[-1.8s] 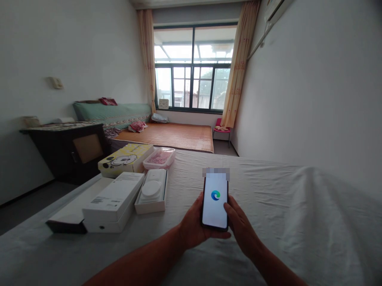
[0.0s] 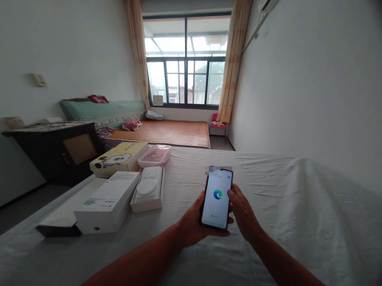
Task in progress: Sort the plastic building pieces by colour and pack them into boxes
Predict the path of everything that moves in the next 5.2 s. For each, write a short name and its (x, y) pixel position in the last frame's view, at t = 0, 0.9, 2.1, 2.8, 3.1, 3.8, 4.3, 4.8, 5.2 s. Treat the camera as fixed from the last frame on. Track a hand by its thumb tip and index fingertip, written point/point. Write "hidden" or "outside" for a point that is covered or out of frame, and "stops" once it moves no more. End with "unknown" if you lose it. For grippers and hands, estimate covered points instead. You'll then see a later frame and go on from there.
right hand: (228, 191)/(222, 185) (222, 198)/(216, 190) (223, 198)/(217, 189) (223, 198)/(217, 189) (223, 197)/(217, 189) (222, 198)/(217, 189) (223, 198)/(218, 188) (224, 198)/(218, 188) (233, 188)/(224, 183)

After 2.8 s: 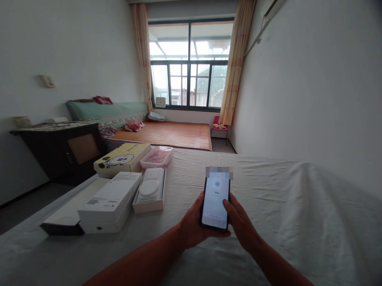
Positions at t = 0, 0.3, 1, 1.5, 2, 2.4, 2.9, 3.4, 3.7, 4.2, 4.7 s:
black smartphone: (215, 200) (216, 201) (217, 202) (217, 202) (217, 202) (220, 203) stops
left hand: (203, 193)/(223, 199) (203, 194)/(224, 199) (204, 195)/(224, 200) (204, 194)/(224, 199) (203, 194)/(224, 198) (205, 195)/(231, 206) (207, 197)/(232, 209) stops
right hand: (225, 201)/(219, 192) (225, 200)/(219, 192) (224, 201)/(219, 191) (225, 201)/(220, 190) (226, 201)/(220, 190) (235, 191)/(226, 186) (239, 190)/(229, 188) (240, 189)/(230, 186) (238, 191)/(229, 186) (242, 188)/(231, 182) (240, 190)/(230, 185)

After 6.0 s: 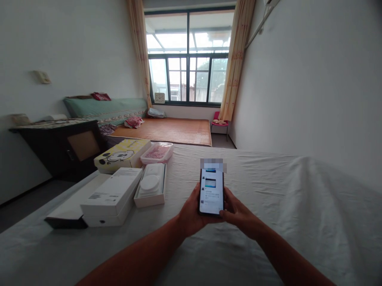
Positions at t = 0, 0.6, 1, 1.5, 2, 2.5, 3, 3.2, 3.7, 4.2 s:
right hand: (219, 213)/(214, 187) (215, 214)/(214, 187) (216, 215)/(214, 187) (217, 213)/(214, 187) (224, 196)/(219, 184) (220, 206)/(216, 183) (216, 213)/(215, 184) (216, 213)/(216, 184) (217, 212)/(216, 184) (221, 199)/(217, 184)

